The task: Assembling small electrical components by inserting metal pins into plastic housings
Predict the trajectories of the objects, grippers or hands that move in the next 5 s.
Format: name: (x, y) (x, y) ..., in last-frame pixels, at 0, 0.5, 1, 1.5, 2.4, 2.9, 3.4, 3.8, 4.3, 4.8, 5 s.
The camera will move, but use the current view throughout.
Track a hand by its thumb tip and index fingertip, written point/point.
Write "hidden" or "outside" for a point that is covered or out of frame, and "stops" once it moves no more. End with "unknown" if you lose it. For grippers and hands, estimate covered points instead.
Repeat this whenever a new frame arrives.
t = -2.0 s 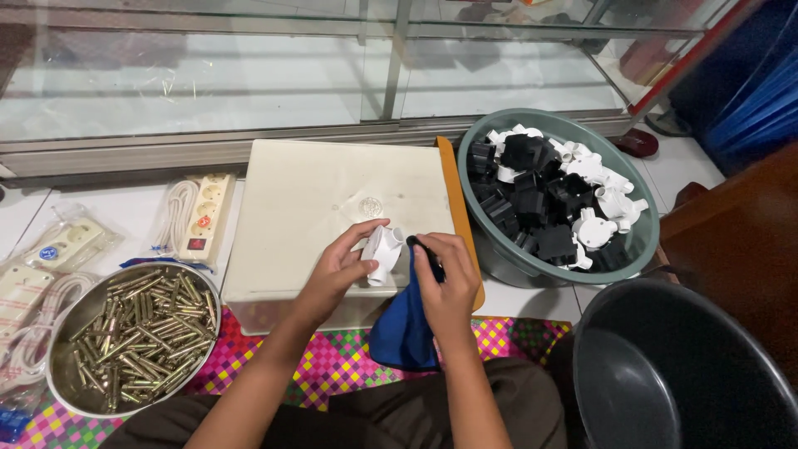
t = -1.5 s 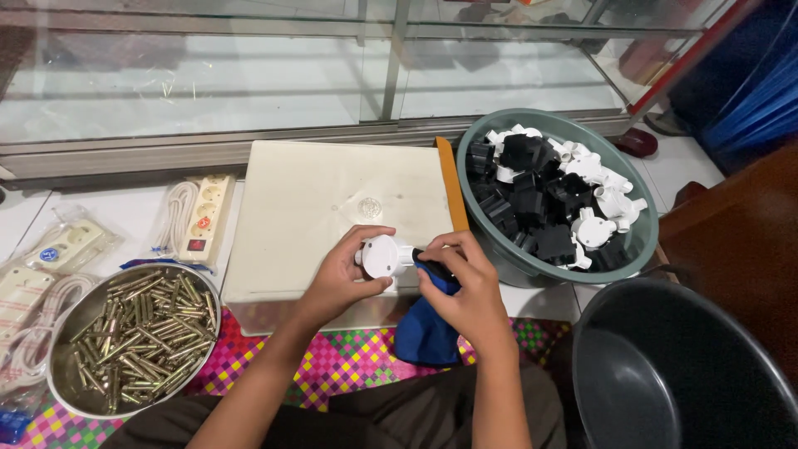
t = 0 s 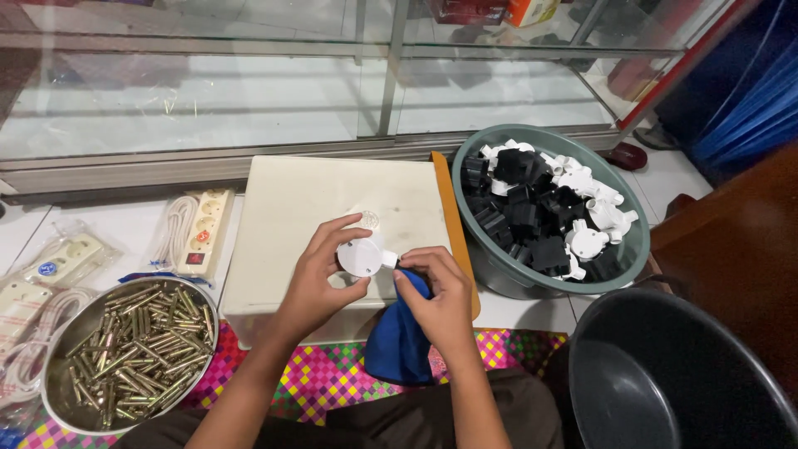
white round three-way junction box: (363, 257) (357, 257) (365, 247) (360, 251) (361, 248) (363, 249) (372, 243) (367, 254) (366, 256) (366, 251) (371, 248)
left hand: (368, 281)/(368, 235) (361, 281)/(362, 238) (373, 265)/(344, 203) (358, 259)/(339, 227) (343, 251)/(336, 223) (353, 261)/(339, 223) (347, 259)/(353, 223) (335, 243)/(350, 222) (351, 260)/(341, 225) (358, 266)/(346, 224) (359, 264)/(348, 221)

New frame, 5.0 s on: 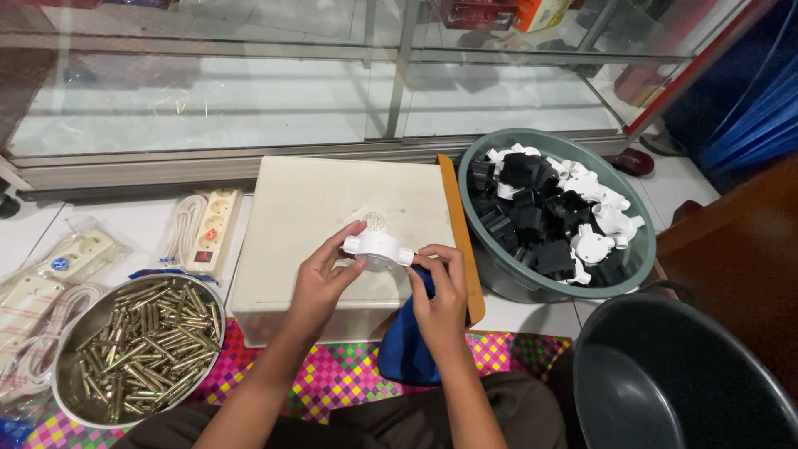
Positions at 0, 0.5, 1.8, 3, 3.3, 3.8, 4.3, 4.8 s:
white round three-way junction box: (379, 248) (373, 255) (370, 246) (356, 236) (367, 253) (369, 263) (371, 267) (374, 272)
left hand: (367, 264)/(357, 221) (356, 252)/(355, 225) (363, 263)/(354, 229) (350, 252)/(340, 230) (369, 274)/(353, 233) (384, 281)/(367, 255) (380, 278)/(369, 257) (381, 284)/(381, 260)
right hand: (409, 265)/(411, 261) (409, 269)/(405, 267) (402, 271)/(399, 262) (421, 262)/(419, 253) (419, 264)/(414, 249) (388, 272)/(387, 258) (385, 273)/(389, 259) (392, 274)/(389, 268)

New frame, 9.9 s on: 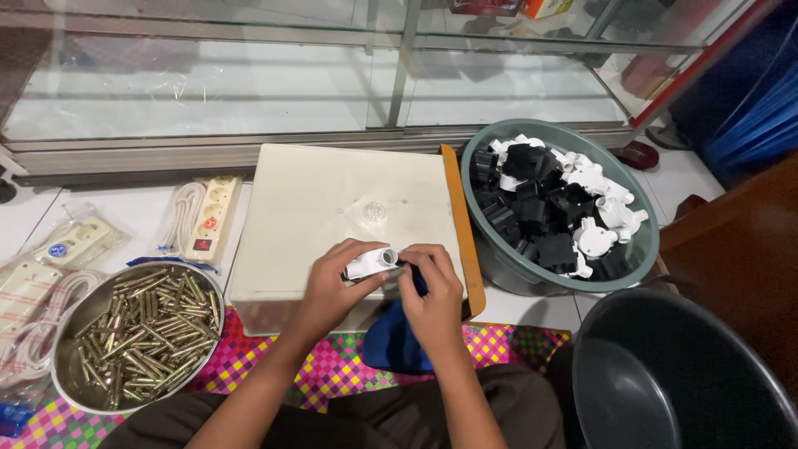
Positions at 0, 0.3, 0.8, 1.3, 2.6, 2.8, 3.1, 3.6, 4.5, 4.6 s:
left hand: (389, 275)/(388, 248) (386, 273)/(385, 246) (384, 272)/(383, 245) (388, 274)/(386, 247) (385, 281)/(391, 255) (380, 285)/(391, 259) stops
right hand: (407, 264)/(400, 262) (394, 266)/(394, 261) (391, 268)/(389, 265) (404, 263)/(398, 260) (398, 264)/(394, 263) (396, 264)/(394, 266) (391, 266)/(391, 271) (391, 271)/(395, 279) stops

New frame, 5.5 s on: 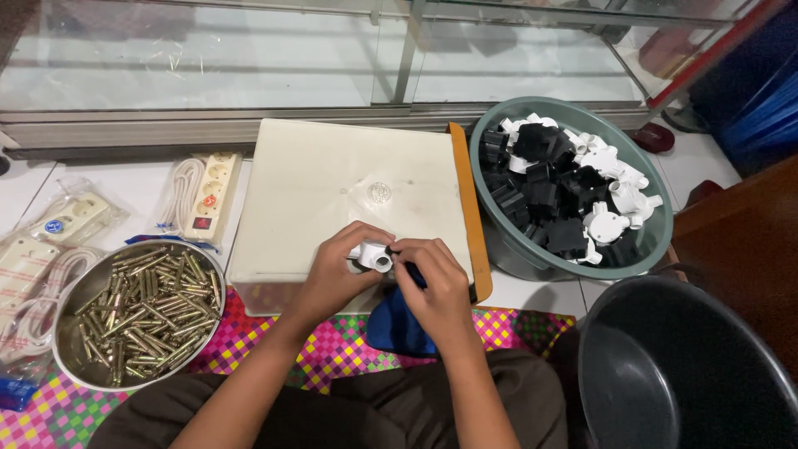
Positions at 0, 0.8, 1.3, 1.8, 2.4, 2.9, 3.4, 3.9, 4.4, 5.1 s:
white round three-way junction box: (372, 257) (370, 256) (372, 252) (370, 254) (374, 252) (372, 255) (374, 250) (376, 245) stops
left hand: (386, 272)/(394, 244) (388, 267)/(386, 245) (387, 265)/(385, 241) (386, 268)/(388, 240) (386, 269)/(387, 242) (386, 270)/(384, 245) (386, 269)/(385, 241) (387, 260)/(379, 235) (384, 254)/(385, 227) (387, 253)/(385, 227)
right hand: (394, 256)/(395, 266) (396, 250)/(395, 252) (401, 248)/(398, 243) (393, 252)/(390, 245) (405, 246)/(400, 238) (399, 253)/(391, 249) (401, 251)/(398, 249) (402, 249)/(399, 245) (392, 250)/(387, 243) (404, 247)/(400, 240)

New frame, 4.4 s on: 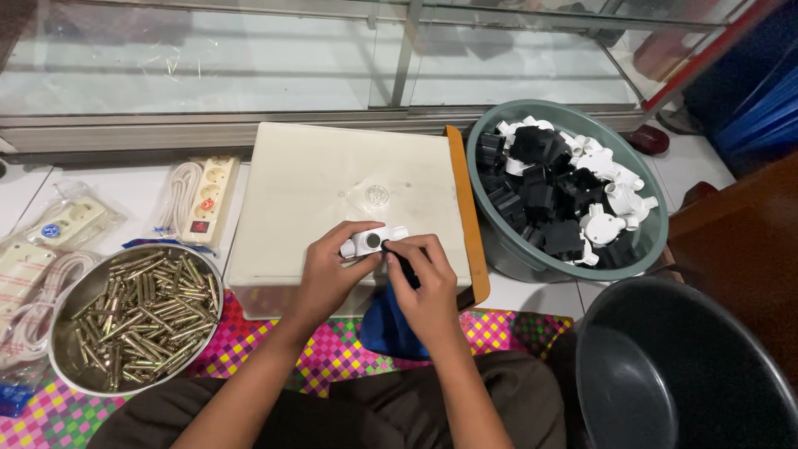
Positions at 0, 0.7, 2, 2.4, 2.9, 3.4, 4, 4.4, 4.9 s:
right hand: (390, 252)/(385, 244) (402, 249)/(398, 241) stops

